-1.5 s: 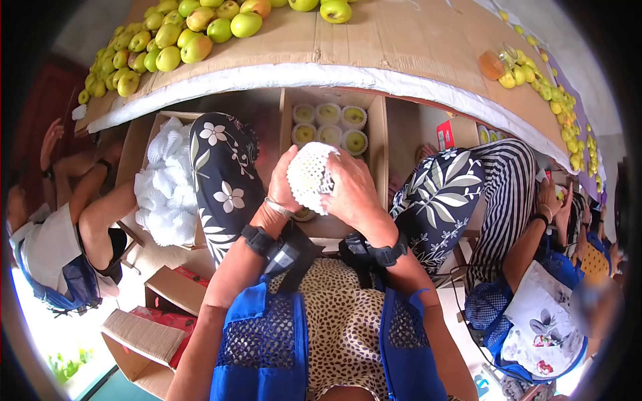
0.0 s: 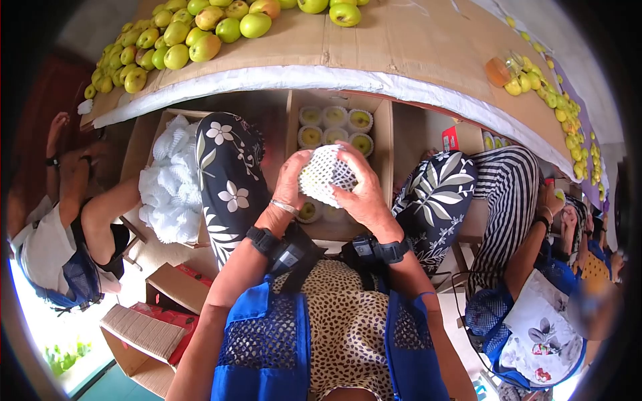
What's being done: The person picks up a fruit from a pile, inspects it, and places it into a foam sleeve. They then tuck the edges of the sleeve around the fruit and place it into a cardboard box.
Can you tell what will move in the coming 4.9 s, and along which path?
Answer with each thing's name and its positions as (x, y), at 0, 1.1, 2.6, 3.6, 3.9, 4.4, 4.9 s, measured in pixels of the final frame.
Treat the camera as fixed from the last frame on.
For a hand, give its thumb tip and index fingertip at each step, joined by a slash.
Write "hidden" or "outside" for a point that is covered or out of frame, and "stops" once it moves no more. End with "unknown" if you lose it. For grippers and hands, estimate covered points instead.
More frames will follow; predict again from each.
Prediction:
yellow apple in white foam sleeve: (327, 175) (322, 188) (293, 153) (329, 165) (329, 161) (335, 172) (337, 172)
left hand: (303, 153)/(317, 152) (308, 159)/(324, 164) (262, 142)/(288, 132) (307, 153)/(314, 149) (325, 166)/(321, 147) (333, 181)/(328, 149) (334, 180)/(336, 154)
right hand: (331, 188)/(337, 155) (336, 180)/(341, 170) (320, 189)/(323, 176) (319, 186)/(345, 145) (319, 184)/(350, 135) (357, 152)/(340, 148) (359, 152)/(339, 150)

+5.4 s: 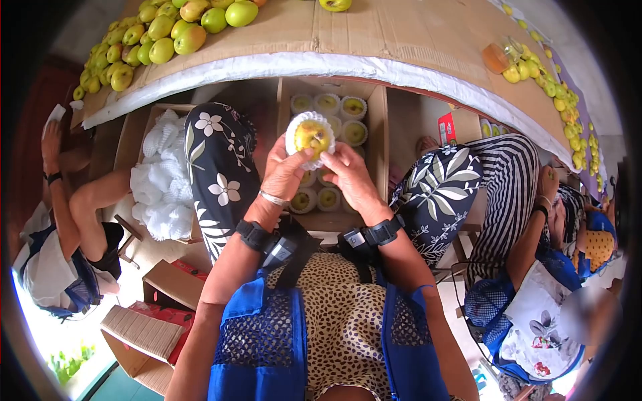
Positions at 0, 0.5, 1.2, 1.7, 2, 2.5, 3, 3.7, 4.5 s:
yellow apple in white foam sleeve: (310, 138) (313, 136) (273, 111) (337, 156) (330, 156) (331, 152) (330, 157) (323, 152) (323, 152)
left hand: (310, 150)/(307, 128) (318, 147)/(301, 126) (282, 127)/(262, 105) (240, 124)/(243, 109) (245, 120)/(246, 111) (268, 121)/(263, 109) (273, 125)/(270, 111) (134, 156)/(131, 131) (184, 188)/(178, 176)
right hand: (327, 153)/(325, 146) (327, 146)/(320, 141) (284, 113)/(279, 111) (342, 155)/(344, 158) (331, 158)/(336, 156) (333, 152)/(334, 150) (332, 156)/(338, 152) (321, 157)/(315, 151) (339, 158)/(331, 159)

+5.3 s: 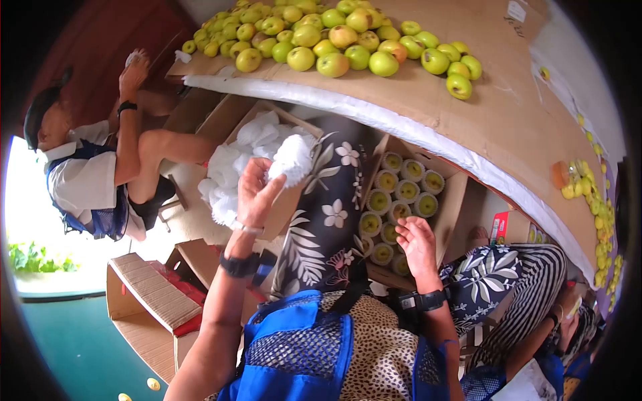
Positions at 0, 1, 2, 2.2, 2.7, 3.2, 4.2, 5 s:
white foam net sleeve: (292, 160) (406, 227) (401, 212) (402, 213) (407, 214) (395, 215) (374, 202) (377, 188)
yellow-green apple: (459, 86) (459, 86) (459, 86) (459, 86) (459, 86) (459, 86) (459, 86) (464, 107)
left hand: (283, 179)/(275, 169) (392, 219)/(405, 206) (388, 219)/(388, 211) (388, 209)/(391, 208) (377, 195)/(389, 192) (403, 233)/(405, 214) (390, 220)/(394, 210) (377, 208)/(389, 196)
right hand: (412, 225)/(409, 220) (428, 215)/(421, 206) (413, 216)/(411, 211) (416, 216)/(410, 215) (427, 211)/(419, 207) (413, 217)/(401, 209) (461, 101)/(487, 94) (454, 114)/(476, 98)

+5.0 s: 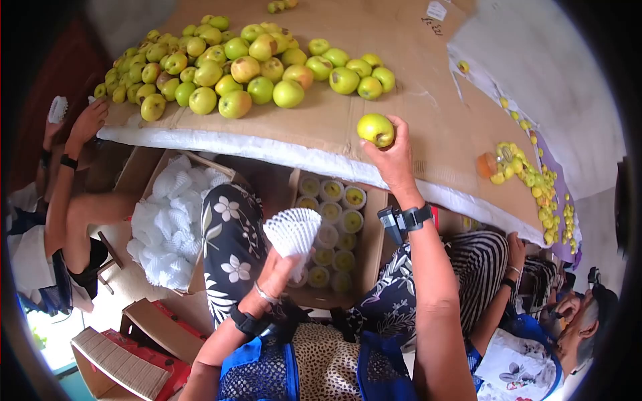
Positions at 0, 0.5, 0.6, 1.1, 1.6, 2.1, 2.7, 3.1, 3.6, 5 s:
white foam net sleeve: (293, 236) (314, 245) (316, 246) (326, 252) (332, 270) (326, 249) (323, 260) (325, 253) (327, 249) (331, 244)
yellow-green apple: (375, 130) (389, 201) (386, 208) (386, 222) (360, 262) (342, 264) (343, 265) (322, 275) (334, 265) (328, 254)
left hand: (296, 257)/(307, 238) (318, 261)/(318, 243) (317, 259)/(314, 240) (321, 266)/(319, 257) (325, 280)/(322, 243) (320, 256)/(320, 256) (323, 265)/(323, 255) (318, 259)/(312, 254) (318, 256)/(317, 250) (336, 267)/(323, 235)
right hand: (364, 141)/(388, 119) (381, 216)/(402, 184) (378, 223)/(397, 191) (398, 230)/(382, 214) (376, 262)/(358, 250) (344, 273)/(344, 255) (350, 268)/(345, 254) (332, 282)/(333, 259) (332, 278)/(340, 247) (349, 263)/(348, 256)

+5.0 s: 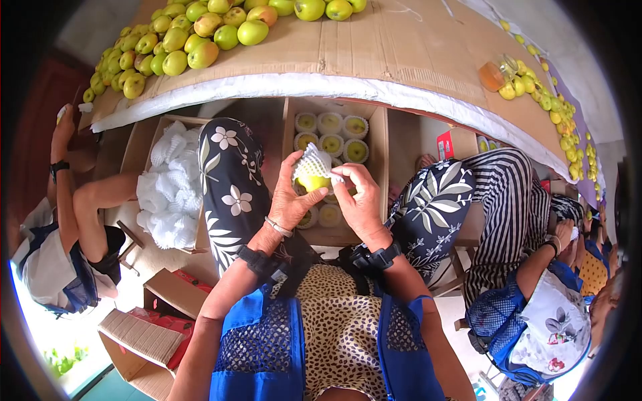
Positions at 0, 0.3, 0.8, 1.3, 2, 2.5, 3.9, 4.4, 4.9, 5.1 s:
white foam net sleeve: (314, 162) (308, 170) (294, 166) (326, 161) (328, 168) (319, 189) (312, 192) (303, 187) (314, 190) (312, 189)
yellow-green apple: (314, 174) (299, 177) (290, 171) (325, 169) (327, 169) (314, 188) (308, 191) (303, 185) (310, 191) (308, 194)
left hand: (324, 188)/(304, 154) (314, 187)/(294, 164) (304, 173)/(284, 159) (306, 183)/(305, 157) (324, 196)/(328, 182) (291, 160)/(304, 156) (286, 166)/(307, 160) (282, 170)/(295, 162) (293, 169)/(302, 168) (305, 177)/(307, 173)
right hand: (338, 182)/(336, 173) (313, 195)/(310, 189) (310, 201)/(318, 166) (318, 184)/(340, 159) (322, 185)/(340, 155) (318, 202)/(320, 170) (319, 200)/(327, 183) (327, 199)/(325, 187) (317, 202)/(327, 169) (314, 202)/(327, 165)

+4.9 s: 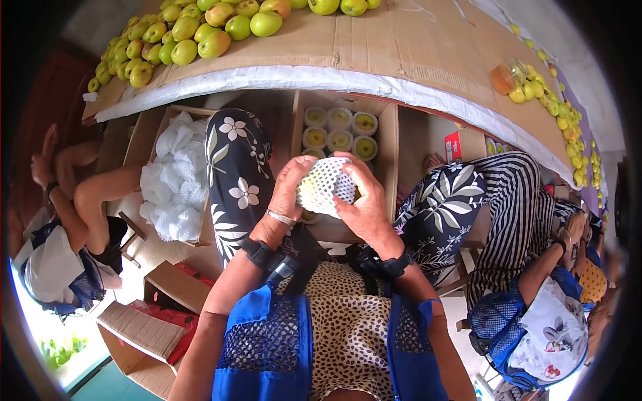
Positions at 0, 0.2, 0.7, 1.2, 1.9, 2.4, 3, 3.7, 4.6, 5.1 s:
white foam net sleeve: (327, 185) (324, 185) (321, 200) (327, 191) (324, 203) (321, 197) (305, 183) (303, 177) (302, 173) (308, 181)
yellow-green apple: (322, 186) (320, 189) (322, 202) (325, 196) (326, 203) (323, 195) (306, 179) (305, 173) (302, 167) (309, 177)
left hand: (306, 163)/(314, 162) (318, 171)/(319, 168) (325, 183)/(330, 179) (317, 171)/(322, 170) (318, 179)/(330, 182) (310, 170)/(325, 172) (285, 161)/(302, 160) (281, 164)/(295, 160) (280, 161)/(295, 152) (285, 162)/(302, 155)
right hand: (330, 197)/(341, 164) (326, 197)/(341, 160) (327, 206)/(323, 174) (334, 186)/(343, 167) (329, 206)/(332, 180) (337, 193)/(336, 171) (326, 203)/(329, 185) (322, 188)/(319, 180) (338, 187)/(338, 176) (329, 183)/(332, 168)

